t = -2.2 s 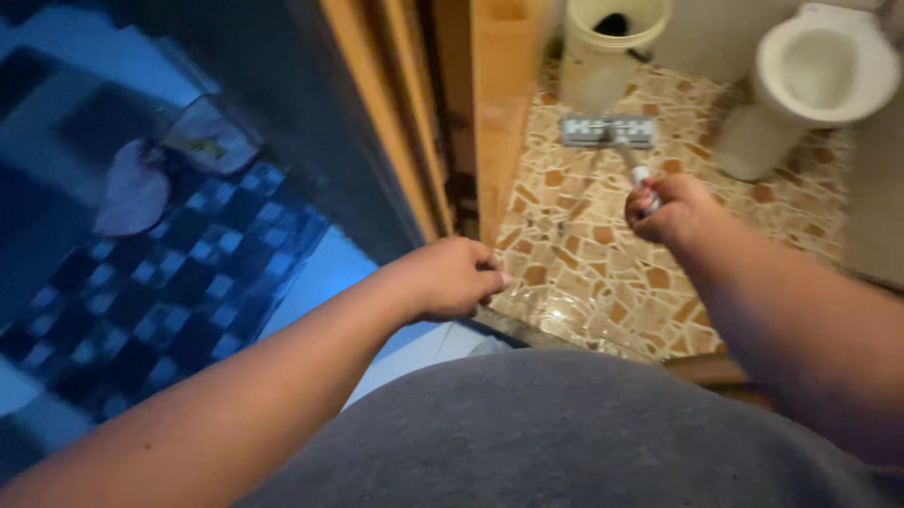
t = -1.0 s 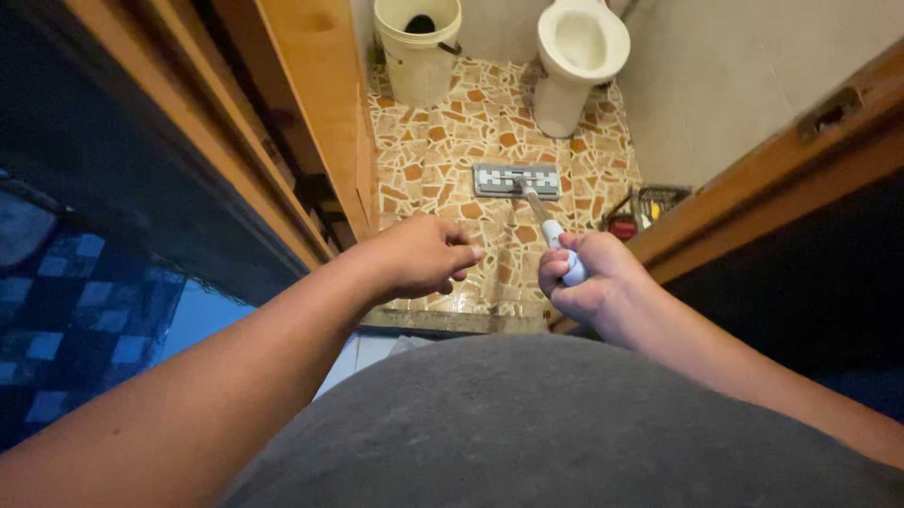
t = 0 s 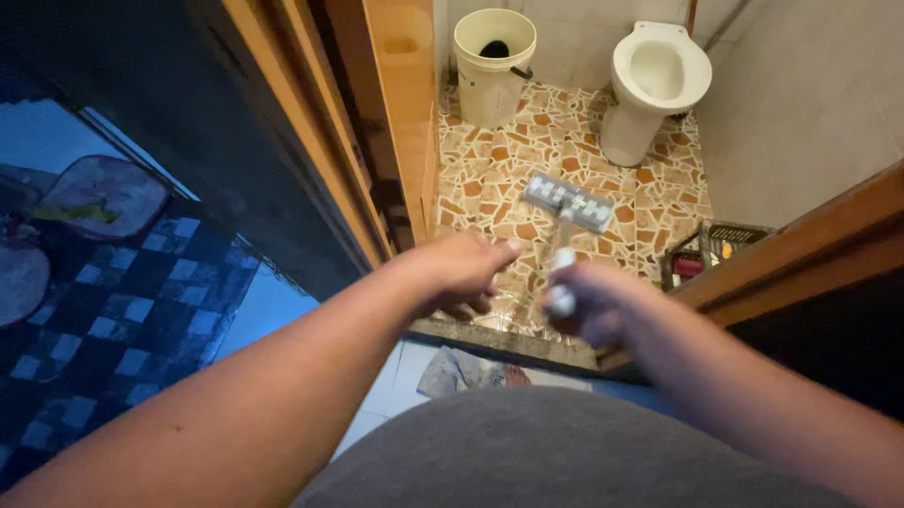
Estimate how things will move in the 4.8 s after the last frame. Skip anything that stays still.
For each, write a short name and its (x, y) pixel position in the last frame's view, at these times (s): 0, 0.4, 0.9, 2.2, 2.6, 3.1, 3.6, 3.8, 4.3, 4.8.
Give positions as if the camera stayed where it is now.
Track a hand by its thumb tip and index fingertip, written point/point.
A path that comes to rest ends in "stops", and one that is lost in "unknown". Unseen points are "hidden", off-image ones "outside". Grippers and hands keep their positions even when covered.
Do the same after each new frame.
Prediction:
flat mop with light blue handle: (568, 205) (560, 200) (577, 192) (544, 264) (592, 250) (721, 161) (727, 110) (731, 85) (732, 44) outside
left hand: (516, 249)/(499, 282) (488, 262)/(470, 260) (474, 229)/(459, 227) (398, 315)/(399, 307) (493, 292)/(478, 294) (652, 173)/(666, 173) (746, 97)/(730, 121) (749, 56)/(728, 76) outside/(755, 5) outside
right hand: (557, 275)/(554, 279) (505, 257)/(500, 262) (486, 246)/(505, 197) (449, 295)/(456, 277) (515, 296)/(538, 248) (656, 168)/(638, 182) (734, 150)/(727, 156) (752, 132)/(746, 136) (887, 37)/(864, 44) outside

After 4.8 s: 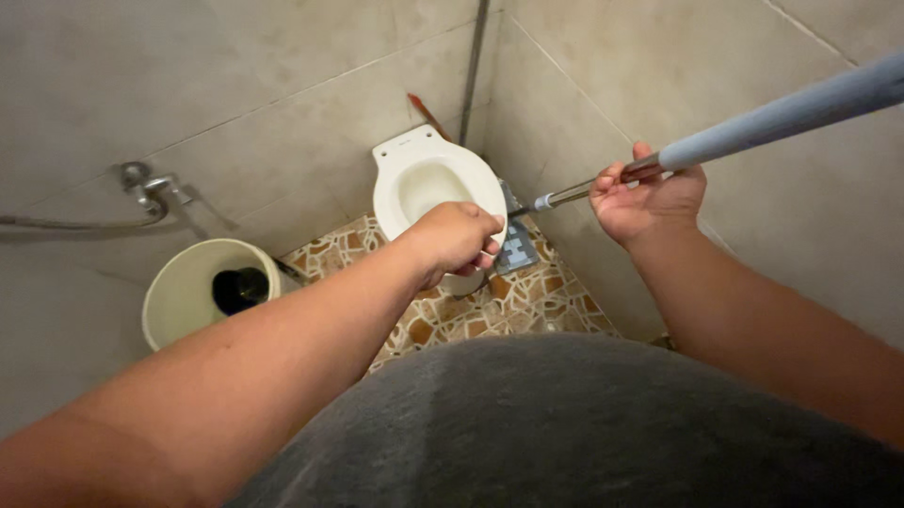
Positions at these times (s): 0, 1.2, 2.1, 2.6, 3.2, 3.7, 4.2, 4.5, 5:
flat mop with light blue handle: (516, 219) (484, 169) (513, 314) outside (350, 421) (345, 388) (339, 351) (335, 456) outside
left hand: (499, 224)/(498, 236) (457, 175)/(456, 193) (465, 404)/(475, 426) outside outside outside (357, 455)/(364, 459) outside outside
right hand: (674, 148)/(640, 151) (581, 87)/(566, 100) (540, 328)/(536, 333) outside (359, 417)/(350, 427) (329, 434)/(334, 441) (346, 378)/(355, 387) outside outside

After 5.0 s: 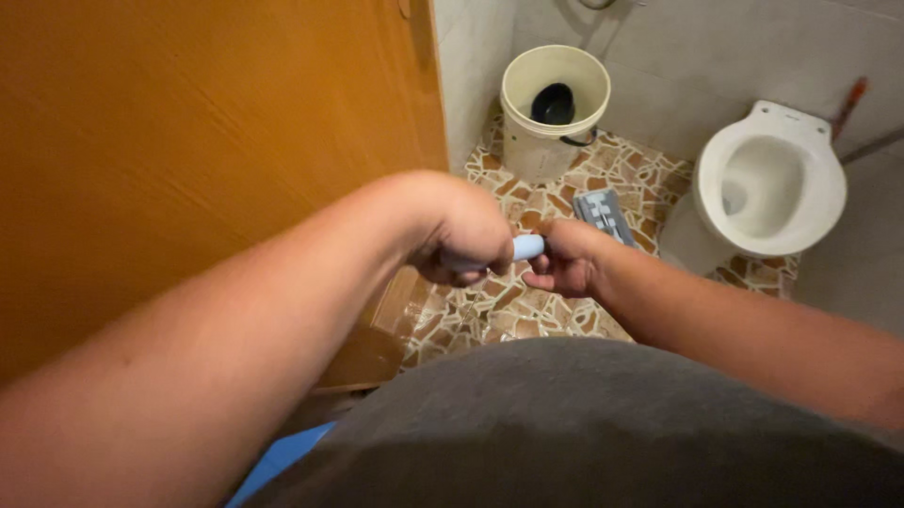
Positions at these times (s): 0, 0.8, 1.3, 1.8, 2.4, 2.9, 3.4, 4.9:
flat mop with light blue handle: (605, 222) (802, 319) (865, 238) outside (701, 274) (692, 162) (675, 182) (436, 237)
left hand: (505, 272)/(493, 274) (644, 297)/(661, 305) (804, 309)/(793, 310) (765, 285)/(786, 294) (472, 279)/(521, 267) (594, 241)/(595, 237) (561, 276)/(584, 249) (436, 363)/(433, 368)
right hand: (530, 228)/(521, 240) (663, 286)/(651, 289) (753, 256)/(748, 263) (757, 279)/(742, 284) (533, 262)/(524, 267) (608, 190)/(597, 206) (581, 222)/(582, 235) (421, 276)/(406, 293)

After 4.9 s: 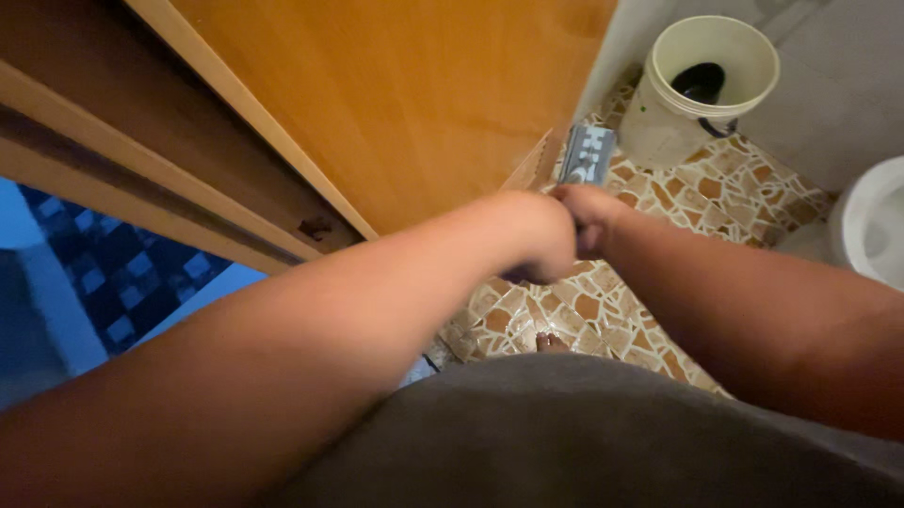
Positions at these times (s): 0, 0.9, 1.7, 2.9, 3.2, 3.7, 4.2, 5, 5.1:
flat mop with light blue handle: (586, 159) (813, 198) (708, 288) outside outside (270, 408) (295, 487) outside outside
left hand: (555, 262)/(546, 268) (719, 294)/(729, 288) (541, 371)/(566, 333) outside (151, 490)/(231, 472) outside/(99, 495) outside outside outside
right hand: (536, 203)/(516, 213) (708, 248)/(704, 258) (588, 306)/(583, 328) (459, 459)/(443, 461) (360, 419)/(344, 428) (287, 353)/(273, 361) (301, 387)/(295, 395) (385, 429)/(379, 444) (390, 422)/(384, 437)

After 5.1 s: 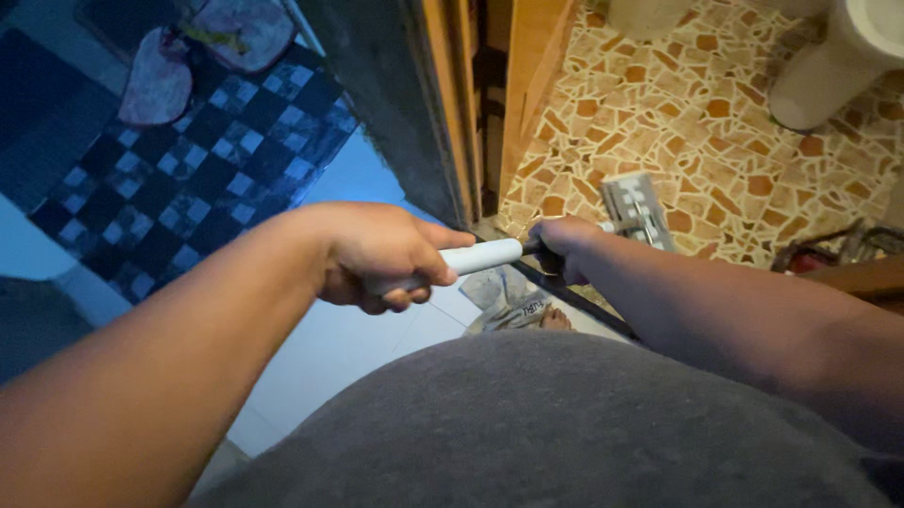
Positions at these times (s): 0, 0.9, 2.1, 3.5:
flat mop with light blue handle: (637, 219) (605, 169) (553, 133) (630, 177)
left hand: (450, 282)/(480, 249) (524, 231)/(520, 248) (555, 177)/(534, 214) (624, 178)/(621, 145)
right hand: (534, 231)/(535, 242) (512, 200)/(500, 214) (577, 223)/(582, 231) (638, 184)/(626, 193)

